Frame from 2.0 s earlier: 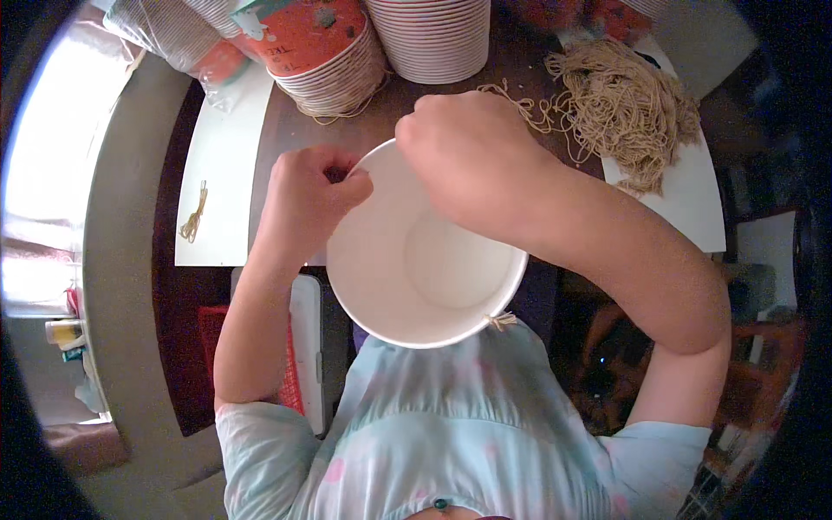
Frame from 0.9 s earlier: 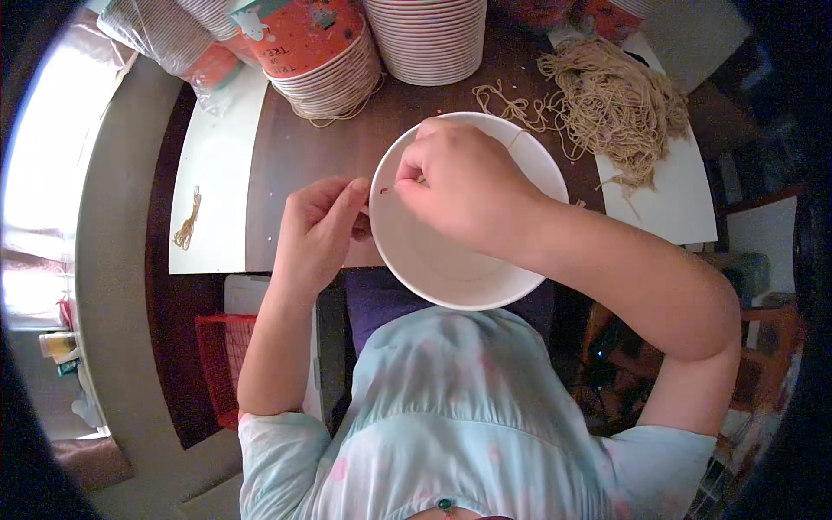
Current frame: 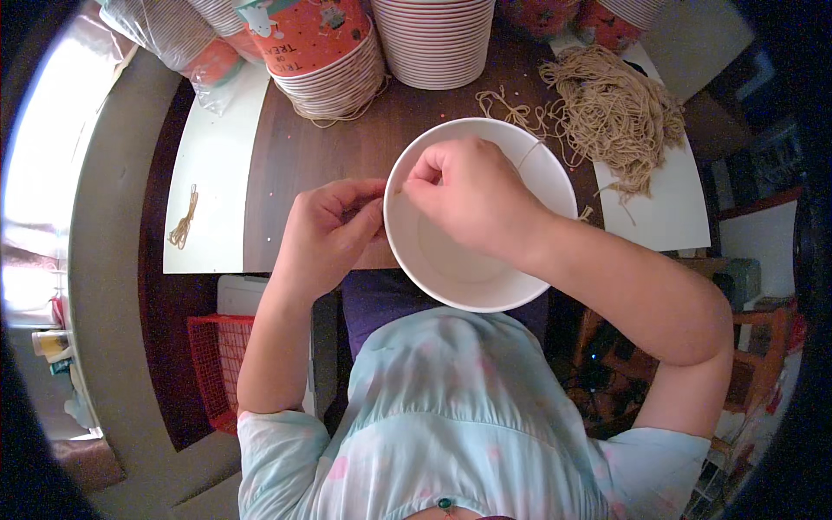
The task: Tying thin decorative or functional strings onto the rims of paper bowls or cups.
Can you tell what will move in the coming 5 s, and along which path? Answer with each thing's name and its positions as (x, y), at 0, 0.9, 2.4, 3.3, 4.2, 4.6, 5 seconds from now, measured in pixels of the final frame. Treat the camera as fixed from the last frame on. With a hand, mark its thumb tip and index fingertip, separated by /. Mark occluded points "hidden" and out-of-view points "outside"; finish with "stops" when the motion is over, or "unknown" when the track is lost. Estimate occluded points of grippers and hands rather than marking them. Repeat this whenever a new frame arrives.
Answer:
orange paper bucket: (478, 218) (431, 154) (407, 166) (334, 170) (325, 176) (334, 168) (329, 166)
piece of jute twine: (528, 153) (466, 81) (396, 251) (362, 245) (346, 211) (366, 244) (345, 228)
left hand: (382, 202)/(393, 191) (379, 227)/(382, 229) (374, 252)/(368, 242) (370, 258)/(362, 253) (375, 259)/(365, 251) (356, 260)/(352, 252) (366, 265)/(373, 267)
right hand: (415, 185)/(426, 194) (467, 240)/(461, 188) (419, 269)/(417, 266) (390, 256)/(376, 249) (399, 230)/(381, 235) (399, 219)/(380, 224) (404, 216)/(419, 210)

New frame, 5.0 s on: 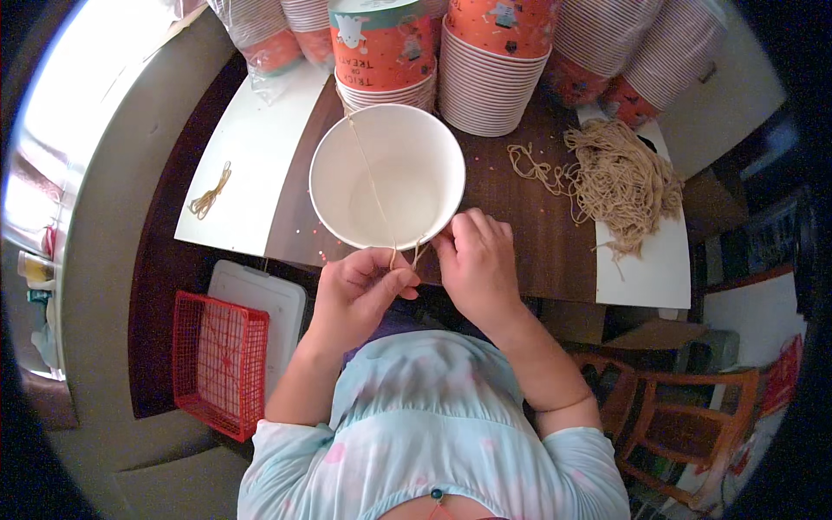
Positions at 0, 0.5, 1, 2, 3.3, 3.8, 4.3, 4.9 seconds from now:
orange paper bucket: (387, 178) (393, 179) (383, 233) outside (387, 23) stops
orange paper bucket: (502, 26) (502, 26) (502, 26) (502, 26) outside (476, 149) (443, 183) (454, 190)
piece of jute twine: (389, 234) (376, 207) (355, 212) hidden hidden hidden hidden hidden
piece of jute twine: hidden hidden hidden hidden hidden hidden (522, 166) (557, 159)
left hand: (403, 268)/(408, 272) (390, 267)/(390, 275) (289, 229)/(291, 254) (218, 18)/outside (514, 58)/(455, 7) (440, 212)/(427, 175) (440, 260)/(443, 247) (573, 157)/(555, 150)
right hand: (439, 236)/(452, 233) (407, 268)/(408, 256) (470, 195)/(470, 157) (430, 56)/outside unknown

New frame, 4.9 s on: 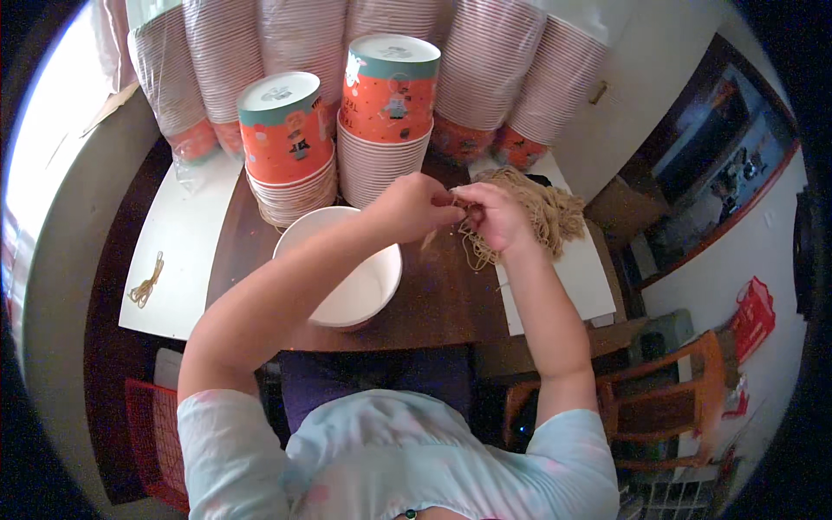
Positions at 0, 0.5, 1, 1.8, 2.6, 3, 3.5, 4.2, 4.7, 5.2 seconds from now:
piece of jute twine: (442, 221) (436, 210) (400, 138) (410, 215) (427, 266) (409, 335) (423, 277) (407, 333) (401, 323) (400, 327)
left hand: (455, 217)/(439, 214) (443, 179)/(444, 187) (392, 80)/(405, 94) (456, 164)/(450, 192) (358, 275)/(354, 302) (414, 266)/(414, 289) (399, 284)/(403, 298) (397, 303)/(393, 300) (391, 287)/(404, 303) (396, 305)/(401, 316)
right hand: (463, 188)/(460, 191) (484, 191)/(484, 196) (558, 223)/(565, 221) (473, 269)/(477, 254) (510, 244)/(518, 257) (408, 281)/(390, 255) (434, 265)/(436, 265) (405, 304)/(398, 282) (420, 294)/(424, 286) (414, 304)/(415, 296)

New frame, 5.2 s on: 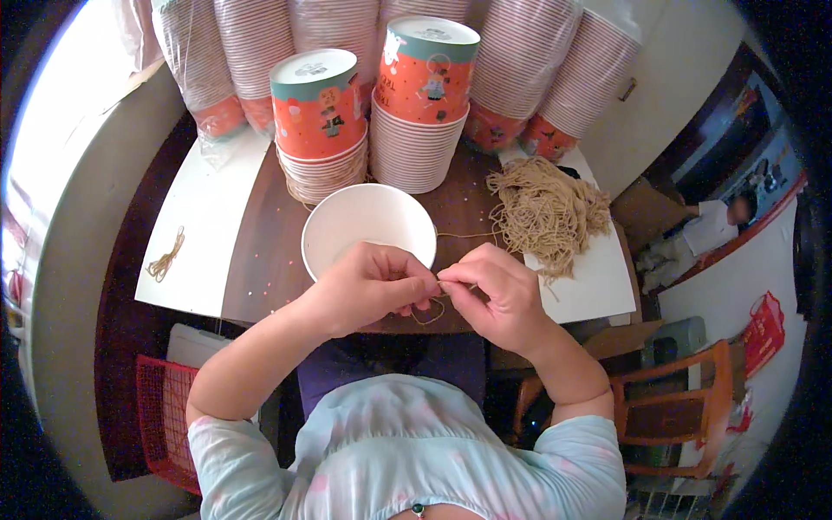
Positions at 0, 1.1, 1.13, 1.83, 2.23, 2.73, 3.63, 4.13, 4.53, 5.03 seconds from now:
orange paper bucket: (369, 239) (374, 248) (373, 247) (376, 248) (378, 247) (384, 248) (373, 232) (368, 238) (370, 235) (346, 233)
piece of jute twine: (433, 305) (428, 313) (427, 312) (426, 314) (424, 315) (345, 296) (362, 296) (372, 328) (355, 300) (350, 300)
left hand: (429, 283)/(433, 295) (302, 253)/(303, 242) (303, 251)/(304, 239) (307, 252)/(308, 243) (309, 258)/(311, 251) (335, 301)/(338, 301) (347, 301)/(355, 284) (349, 308)/(345, 282) (355, 315)/(349, 286) (345, 301)/(329, 289)
right hand: (449, 283)/(451, 275) (329, 247)/(334, 250) (328, 247)/(333, 250) (321, 242)/(329, 247) (322, 249)/(329, 253) (390, 317)/(379, 271) (369, 330)/(359, 320) (380, 284)/(370, 264) (372, 307)/(370, 300) (365, 301)/(367, 294)

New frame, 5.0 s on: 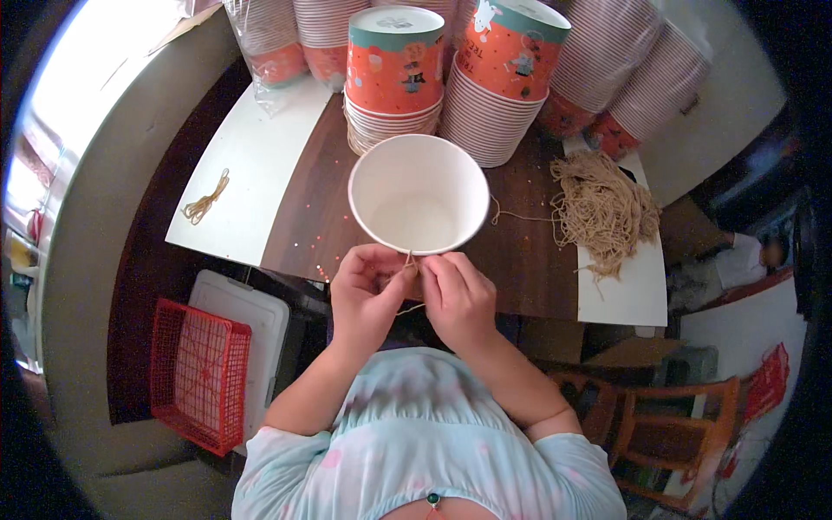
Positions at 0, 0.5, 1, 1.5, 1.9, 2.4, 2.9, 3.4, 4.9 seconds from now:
orange paper bucket: (419, 195) (393, 191) (396, 194) (395, 194) (397, 194) (392, 195) (394, 187) (396, 199) (461, 198)
piece of jute twine: (411, 266) (404, 263) (408, 258) (406, 258) (409, 264) (414, 260) (405, 263) (416, 280) (478, 260)
left hand: (406, 267)/(390, 252) (398, 265)/(381, 257) (399, 275)/(397, 268) (404, 273)/(398, 266) (404, 277)/(396, 271) (395, 274)/(392, 272) (397, 288)/(401, 283) (396, 324)/(404, 324) (436, 200)/(433, 216)
right hand: (426, 269)/(431, 263) (416, 259)/(401, 255) (422, 255)/(408, 257) (421, 252)/(406, 251) (430, 252)/(412, 251) (440, 240)/(442, 241) (424, 271)/(424, 243) (432, 248)/(432, 245) (438, 210)/(424, 187)

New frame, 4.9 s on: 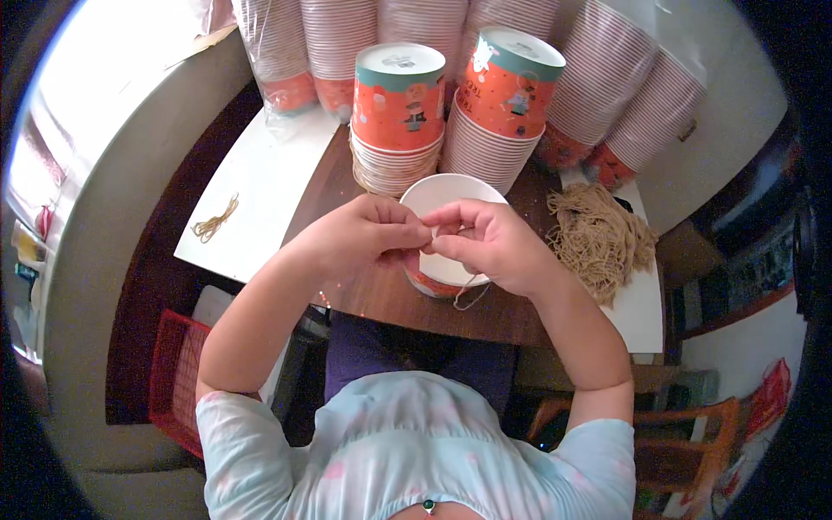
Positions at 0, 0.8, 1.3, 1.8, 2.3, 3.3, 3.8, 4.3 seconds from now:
orange paper bucket: (454, 234) (457, 234) (444, 258) (452, 280) (447, 285) (450, 275) (454, 277) (456, 282)
piece of jute twine: (468, 291) (504, 275) (463, 322) (471, 352) (473, 353) (483, 341) (492, 340) (495, 345)
left hand: (430, 235)/(427, 250) (401, 215)/(395, 201) (395, 214)/(412, 204) (414, 227)/(423, 220) (417, 233)/(414, 233) (419, 224)/(406, 226) (410, 224)/(411, 229) (422, 231)/(414, 236)
right hand: (431, 245)/(420, 222) (485, 210)/(491, 206) (495, 222)/(500, 221) (506, 251)/(508, 253) (498, 256)/(500, 255) (497, 245)/(500, 243) (501, 245)/(504, 244) (503, 247)/(506, 248)

